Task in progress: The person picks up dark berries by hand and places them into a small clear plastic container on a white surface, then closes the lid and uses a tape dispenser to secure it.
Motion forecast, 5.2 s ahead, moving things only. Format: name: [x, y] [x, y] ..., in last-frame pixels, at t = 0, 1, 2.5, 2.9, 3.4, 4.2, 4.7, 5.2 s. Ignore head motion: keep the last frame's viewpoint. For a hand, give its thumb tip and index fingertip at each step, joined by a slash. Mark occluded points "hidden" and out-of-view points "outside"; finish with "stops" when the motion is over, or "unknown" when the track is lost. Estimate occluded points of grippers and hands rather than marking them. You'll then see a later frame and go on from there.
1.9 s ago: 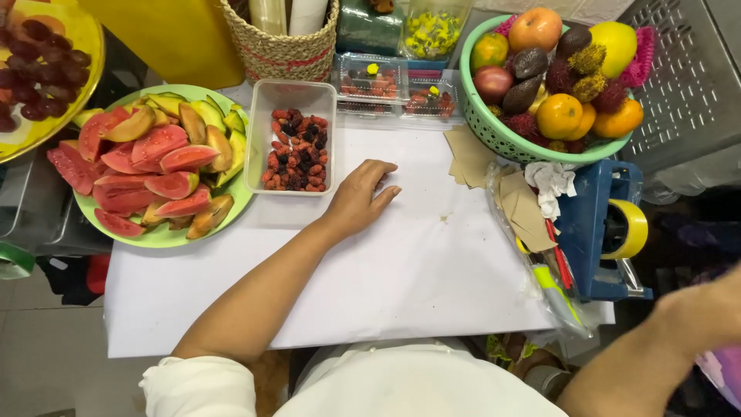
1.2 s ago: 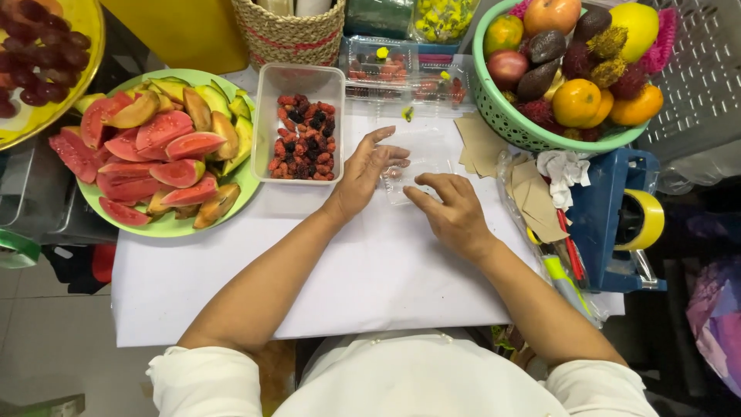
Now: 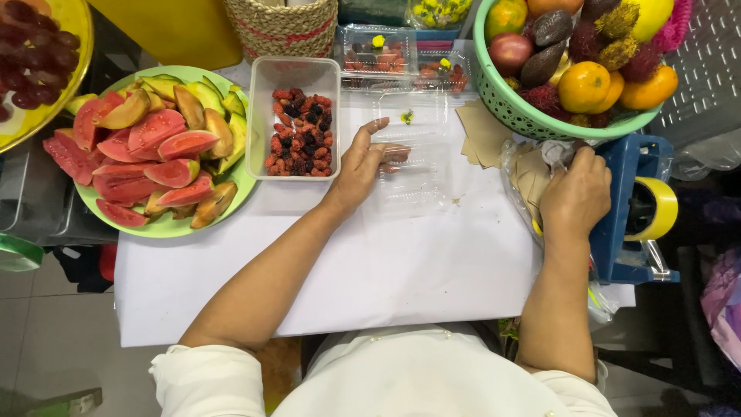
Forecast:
clear plastic clamshell container: [413, 153] [403, 159] [400, 161] [405, 163] [404, 154] [406, 162] stops
crumpled white tissue: [560, 155] [372, 119] [391, 175] [428, 136] [536, 138] [536, 145] stops
left hand: [380, 144]/[388, 122] [387, 158]/[389, 128] [371, 151]/[364, 115] [369, 150]/[360, 111] [376, 143]/[359, 103] [379, 147]/[377, 127] stops
right hand: [567, 172]/[578, 164] [396, 126]/[384, 109] [411, 186]/[408, 180] [452, 160]/[453, 154] [568, 161]/[568, 155] [523, 185]/[545, 175] [547, 178]/[542, 162] [540, 177]/[540, 176]

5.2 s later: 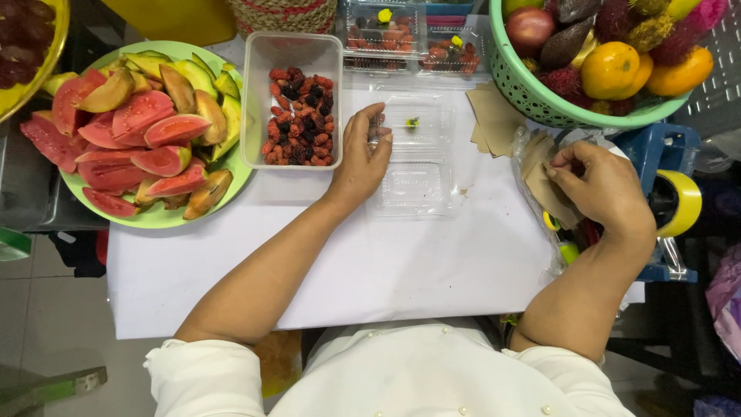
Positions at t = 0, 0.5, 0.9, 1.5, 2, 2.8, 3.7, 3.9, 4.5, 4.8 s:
brown paper square: [558, 176] [562, 171] [569, 163] [498, 155] [403, 180] [407, 178] stops
right hand: [557, 170]/[557, 169] [562, 163]/[570, 171] [597, 147]/[598, 151] [516, 139]/[521, 114] [422, 173]/[418, 177] [428, 193]/[412, 190] [427, 194]/[411, 190] [428, 193]/[410, 190] [425, 192]/[412, 188] [421, 196]/[417, 185]

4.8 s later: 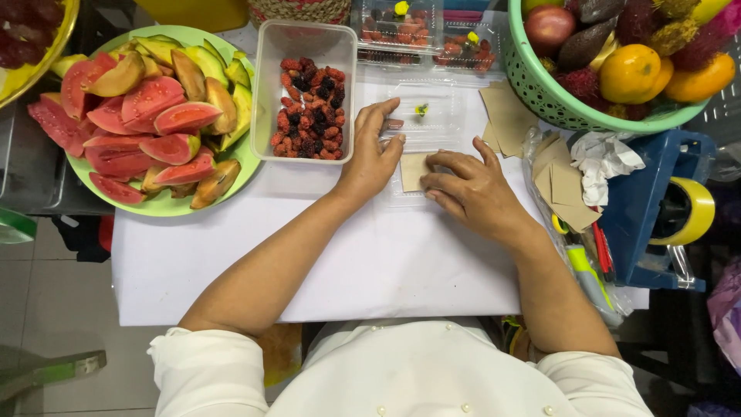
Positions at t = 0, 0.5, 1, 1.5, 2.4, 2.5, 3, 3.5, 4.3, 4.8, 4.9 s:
clear plastic clamshell container: [423, 142] [423, 142] [419, 142] [424, 138] [427, 127] [427, 128] [426, 129] [425, 130] [424, 144] [419, 138] [420, 138]
brown paper square: [418, 171] [418, 171] [398, 167] stops
handful of red and black berries: hidden hidden hidden hidden hidden hidden hidden hidden [411, 96] [415, 167] [417, 169]
right hand: [429, 193]/[424, 181] [427, 195]/[423, 180] [429, 146]/[420, 131] [307, 85]/[307, 70] [307, 82]/[297, 77] [301, 93]/[294, 76] [306, 91]/[299, 86] [307, 81]/[310, 93] [402, 112]/[401, 102] [420, 171]/[414, 158] [420, 170]/[415, 158]

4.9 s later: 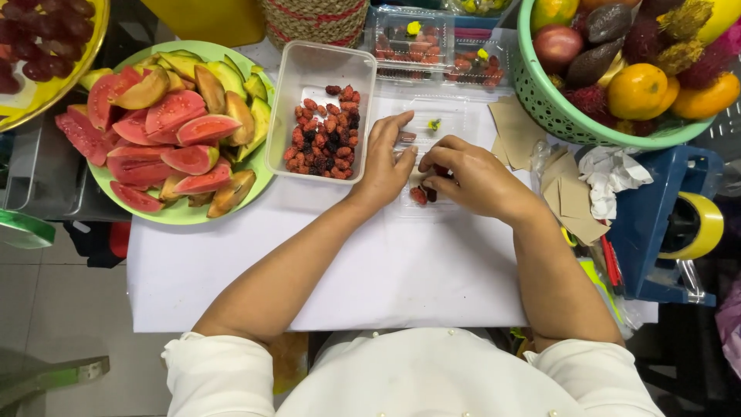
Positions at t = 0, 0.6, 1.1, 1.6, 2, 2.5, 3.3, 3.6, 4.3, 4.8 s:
crumpled white tissue: [610, 177] [610, 177] [610, 177] [608, 169] [597, 167] [566, 139] [474, 124] [472, 126] [493, 132] [509, 136]
left hand: [411, 151]/[411, 114] [408, 156]/[412, 112] [405, 150]/[409, 112] [404, 149]/[408, 111] [404, 149]/[407, 110] [403, 152]/[410, 109] [398, 154]/[407, 110] [394, 153]/[406, 108] [394, 153]/[404, 109] [409, 145]/[412, 154]
right hand: [431, 184]/[425, 172] [448, 175]/[442, 166] [538, 129]/[527, 123] [590, 199]/[595, 177] [612, 195]/[607, 178] [568, 166]/[561, 158] [478, 140]/[473, 141] [483, 141]/[479, 142] [495, 141]/[499, 141] [369, 142]/[360, 133]

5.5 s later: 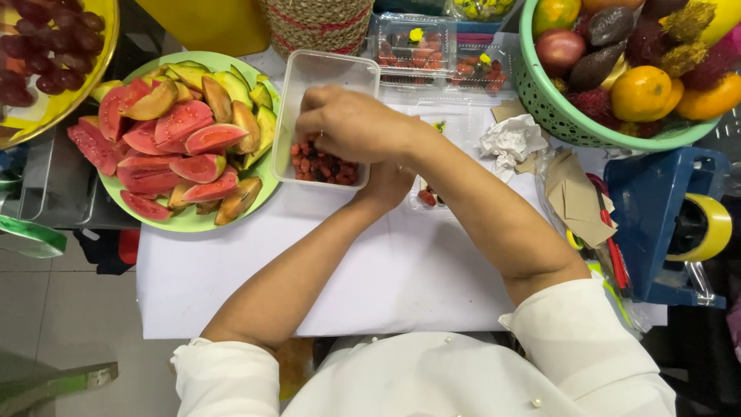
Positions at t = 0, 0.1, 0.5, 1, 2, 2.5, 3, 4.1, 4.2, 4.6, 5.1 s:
handful of red and black berries: hidden hidden hidden [313, 127] [315, 123] [371, 111] [439, 180] [441, 178] [442, 177] [441, 178] [435, 181]
left hand: [386, 157]/[389, 157] [363, 167]/[366, 165] [410, 154]/[414, 148] [407, 156]/[410, 146] [402, 160]/[408, 147] [410, 154]/[416, 137] [408, 154]/[418, 118] [425, 166]/[416, 117] [427, 169]/[416, 114] [418, 162]/[416, 115] [414, 159]/[416, 116]
right hand: [324, 137]/[303, 140] [312, 161]/[298, 169] [331, 106]/[328, 109] [313, 135]/[312, 120] [332, 127]/[311, 119] [383, 124]/[359, 111] [438, 192]/[428, 171] [462, 182]/[453, 174] [463, 184]/[454, 179] [464, 180]/[446, 166] [467, 178]/[458, 173]

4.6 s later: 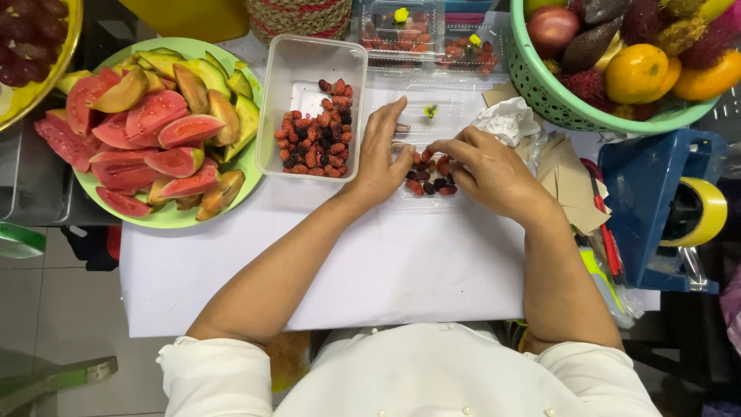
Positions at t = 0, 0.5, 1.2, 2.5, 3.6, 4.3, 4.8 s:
handful of red and black berries: hidden hidden hidden hidden [323, 112] [431, 133] [442, 156]
left hand: [408, 149]/[404, 99] [404, 145]/[405, 101] [414, 151]/[409, 105] [410, 146]/[413, 116] [402, 149]/[395, 143] [399, 132]/[408, 105] [406, 135]/[408, 103]
right hand: [455, 167]/[436, 153] [458, 165]/[449, 160] [450, 163]/[444, 159] [332, 110]/[336, 114] [346, 109]/[333, 112] [424, 142]/[418, 127] [436, 165]/[433, 151]

